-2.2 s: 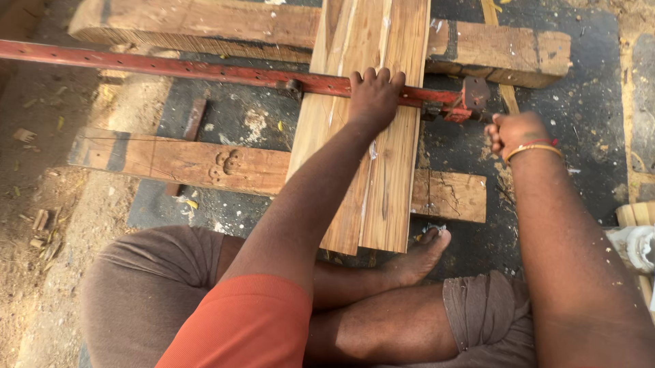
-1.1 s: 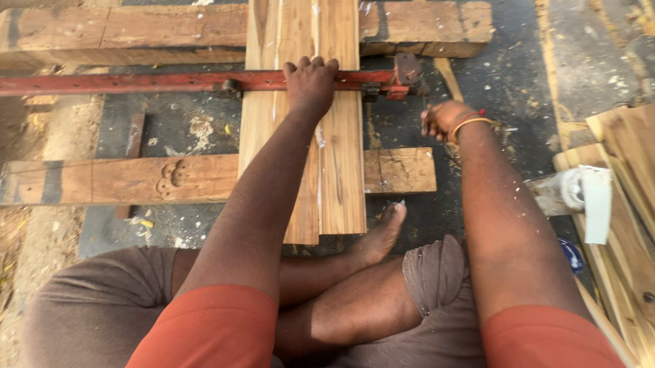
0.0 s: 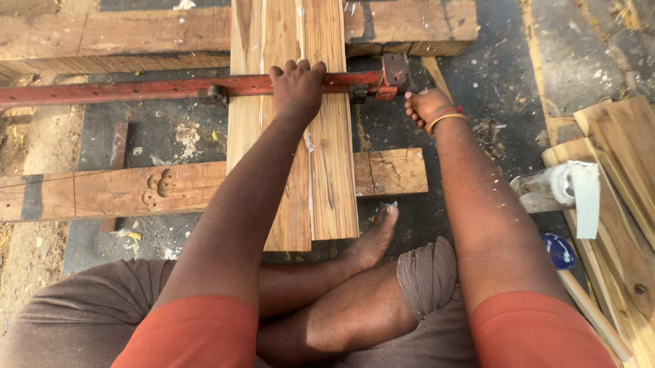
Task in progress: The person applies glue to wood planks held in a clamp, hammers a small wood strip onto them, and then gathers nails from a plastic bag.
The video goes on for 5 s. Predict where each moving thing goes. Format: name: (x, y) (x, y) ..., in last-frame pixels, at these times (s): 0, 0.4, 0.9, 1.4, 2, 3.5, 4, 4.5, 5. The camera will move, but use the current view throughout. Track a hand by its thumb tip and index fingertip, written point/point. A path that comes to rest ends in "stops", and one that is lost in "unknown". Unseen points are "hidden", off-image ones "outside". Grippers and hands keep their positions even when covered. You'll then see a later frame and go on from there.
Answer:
metal clamp screw handle: (410, 94) (413, 101) (417, 92) (412, 103) (415, 91) (419, 78) (412, 95) (420, 88) (413, 69)
right hand: (407, 93)/(409, 106) (411, 109)/(417, 123) (411, 68)/(413, 74) (410, 100)/(414, 111) (416, 85)/(417, 100) (412, 59)/(421, 76) (413, 93)/(412, 107) (425, 77)/(421, 86) (416, 32)/(421, 44)

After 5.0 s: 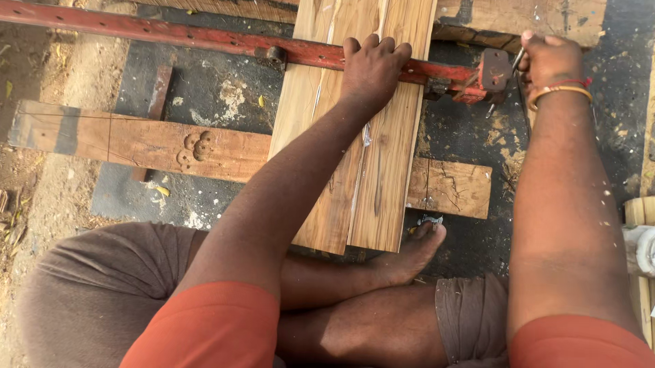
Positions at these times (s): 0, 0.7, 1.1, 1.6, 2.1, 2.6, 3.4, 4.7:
metal clamp screw handle: (509, 74) (510, 67) (494, 103) (485, 111) (488, 113) (479, 115) (490, 104) (495, 89)
left hand: (390, 64)/(396, 60) (389, 59)/(395, 58) (393, 70)/(398, 66) (386, 71)/(392, 70) (438, 99)/(419, 75) (430, 74)/(430, 61) (446, 76)/(444, 76) (488, 59)/(480, 66)
right hand: (525, 33)/(527, 48) (510, 14)/(515, 29) (486, 102)/(484, 117) (476, 125)/(479, 141) (475, 122)/(483, 144) (466, 133)/(474, 153) (488, 99)/(493, 126) (507, 84)/(499, 85)

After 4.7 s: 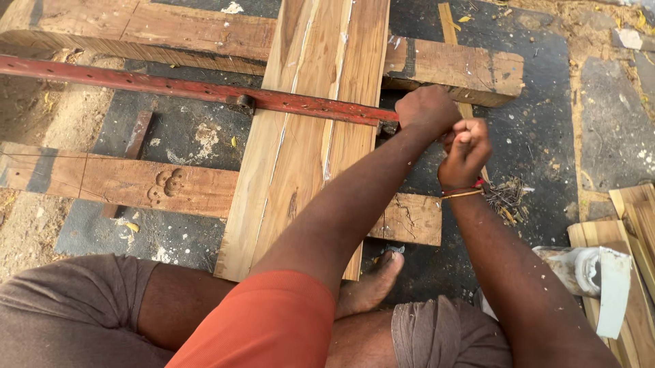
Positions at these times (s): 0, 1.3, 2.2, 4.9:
metal clamp screw handle: (453, 133) (458, 139) (471, 103) hidden
right hand: (464, 130)/(458, 129) (454, 138)/(458, 145) (497, 78)/(476, 94) (484, 342)/(494, 337)

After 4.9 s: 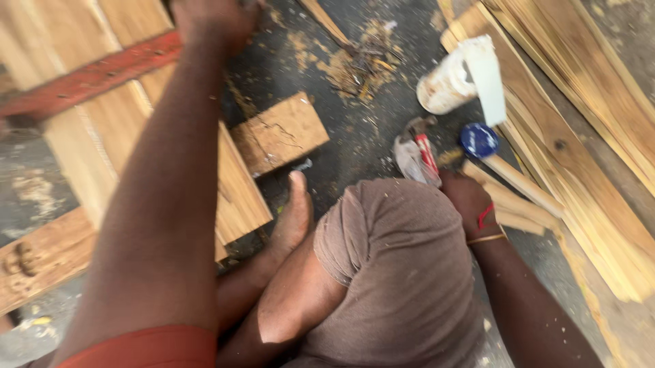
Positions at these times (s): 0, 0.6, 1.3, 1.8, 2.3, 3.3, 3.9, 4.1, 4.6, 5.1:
red-handled claw hammer: (425, 151) (459, 18) outside outside outside outside outside outside outside outside
right hand: (435, 189)/(441, 179) (420, 98)/(418, 76) (292, 13)/(307, 10) (297, 21)/(310, 16) (294, 16)/(306, 11) outside outside (285, 6)/(294, 2) outside outside

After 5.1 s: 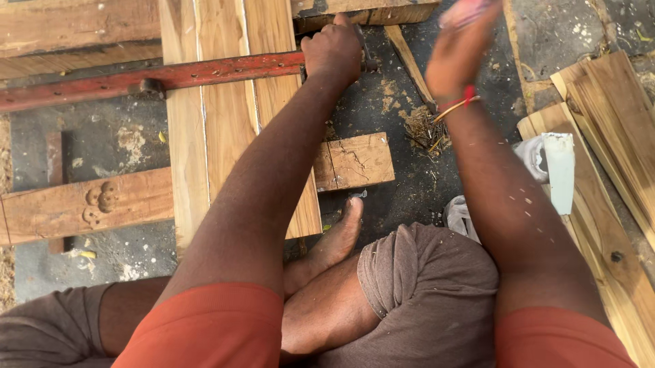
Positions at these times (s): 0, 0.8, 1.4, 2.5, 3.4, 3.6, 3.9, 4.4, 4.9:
red-handled claw hammer: (469, 12) (411, 56) (437, 174) stops
left hand: (344, 58)/(335, 30) (353, 46)/(344, 32) (230, 149)/(204, 103) (219, 203)/(198, 167) (139, 246)/(126, 209) (136, 246)/(124, 210) (134, 249)/(121, 213) (141, 247)/(125, 213) (143, 248)/(128, 214)
right hand: (455, 31)/(469, 9) (421, 92)/(428, 84) (446, 211)/(456, 208) (215, 144)/(203, 123) (300, 145)/(272, 134) (301, 159)/(275, 154) (307, 191)/(282, 186) (315, 213)/(291, 203) (306, 223)/(286, 196)

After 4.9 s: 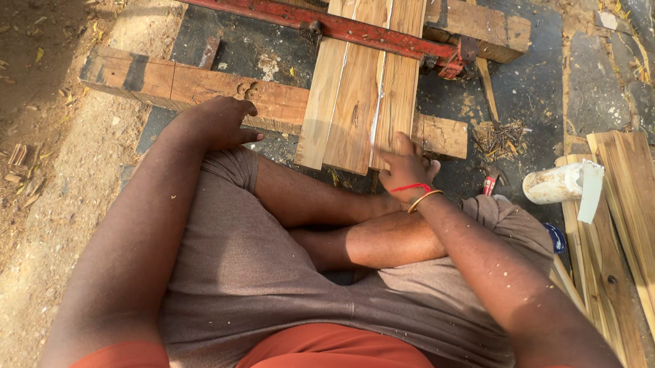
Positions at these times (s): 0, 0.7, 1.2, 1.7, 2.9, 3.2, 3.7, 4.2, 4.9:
left hand: (261, 139)/(253, 110) (261, 143)/(257, 117) (366, 138)/(365, 108) (425, 162)/(423, 164) (276, 125)/(260, 99) (271, 103)/(255, 82) (276, 86)/(265, 61) (282, 97)/(271, 67) (285, 99)/(272, 75)
right hand: (384, 178)/(373, 151) (372, 84)/(388, 56) (373, 96)/(376, 73) (381, 112)/(381, 89) (366, 187)/(358, 158) (360, 161)/(359, 132) (367, 64)/(353, 51) (363, 99)/(337, 87) (355, 154)/(329, 143)

